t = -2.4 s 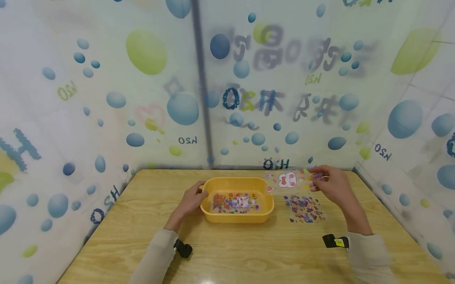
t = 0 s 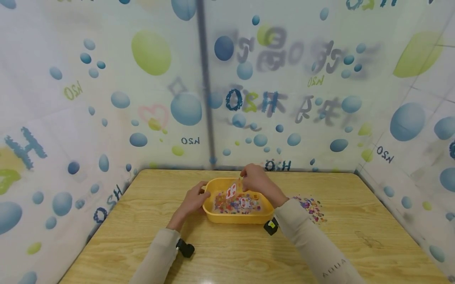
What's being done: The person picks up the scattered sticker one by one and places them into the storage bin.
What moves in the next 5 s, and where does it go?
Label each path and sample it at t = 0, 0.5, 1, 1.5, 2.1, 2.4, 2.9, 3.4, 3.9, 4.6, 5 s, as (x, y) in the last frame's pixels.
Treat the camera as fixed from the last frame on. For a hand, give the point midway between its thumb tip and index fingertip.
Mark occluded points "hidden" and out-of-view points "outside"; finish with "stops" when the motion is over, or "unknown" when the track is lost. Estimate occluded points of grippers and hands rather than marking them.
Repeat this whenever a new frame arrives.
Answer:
clear sticker sheet with white bunny: (232, 191) (233, 195) (235, 199) (235, 202) stops
right hand: (238, 179) (237, 180) (244, 188) (246, 190) (249, 195) (249, 197) (250, 198) (250, 197) (251, 189) (278, 189) (289, 193)

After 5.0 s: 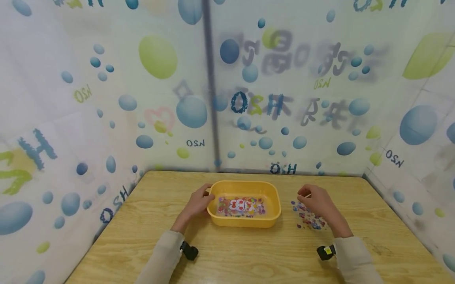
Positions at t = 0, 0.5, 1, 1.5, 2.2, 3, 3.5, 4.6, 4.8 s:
clear sheet of small colorful stickers: (308, 215) (308, 215) (308, 215) (310, 211) (310, 211) (312, 207) (315, 201) (308, 189) (303, 187)
right hand: (295, 197) (306, 201) (313, 207) (313, 209) (317, 204) (316, 200) (317, 195) (309, 185) (303, 183)

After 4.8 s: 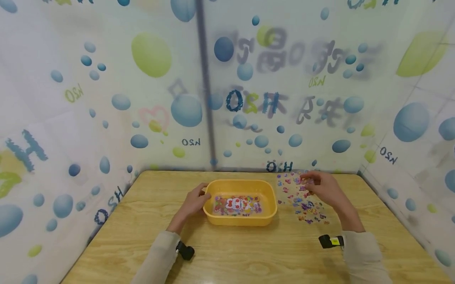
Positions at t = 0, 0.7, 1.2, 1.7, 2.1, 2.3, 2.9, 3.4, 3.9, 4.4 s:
clear sheet of small colorful stickers: (293, 189) (266, 189) (249, 191) (242, 196) (240, 200) (238, 201) stops
right hand: (299, 182) (270, 181) (251, 183) (241, 185) (240, 190) (243, 193) (246, 197) (244, 200) (245, 205) (245, 197)

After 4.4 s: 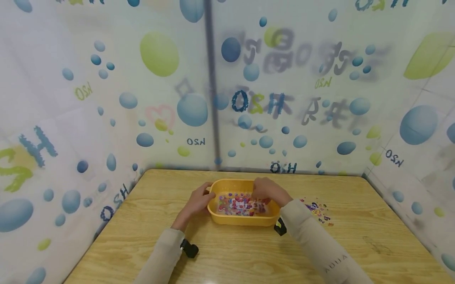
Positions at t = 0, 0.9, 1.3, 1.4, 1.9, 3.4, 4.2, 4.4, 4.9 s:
clear sticker sheet with purple cartoon figure: (316, 211) (316, 211) (316, 211) (316, 211) (316, 211) (312, 211) (312, 205) (313, 203) (309, 197)
right hand: (250, 197) (288, 193) (304, 199) (307, 200) (318, 205) (319, 206) (318, 201) (318, 199) (314, 193)

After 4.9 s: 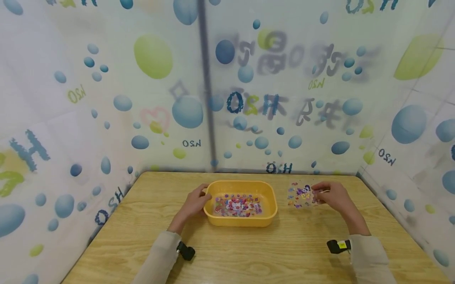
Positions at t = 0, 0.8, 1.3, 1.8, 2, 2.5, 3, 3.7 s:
clear sticker sheet with purple cartoon figure: (302, 196) (284, 188) (261, 190) (243, 201) (240, 203) (237, 204) (237, 206) hidden
right hand: (310, 192) (291, 184) (265, 184) (247, 193) (243, 195) (244, 199) (246, 203) unknown

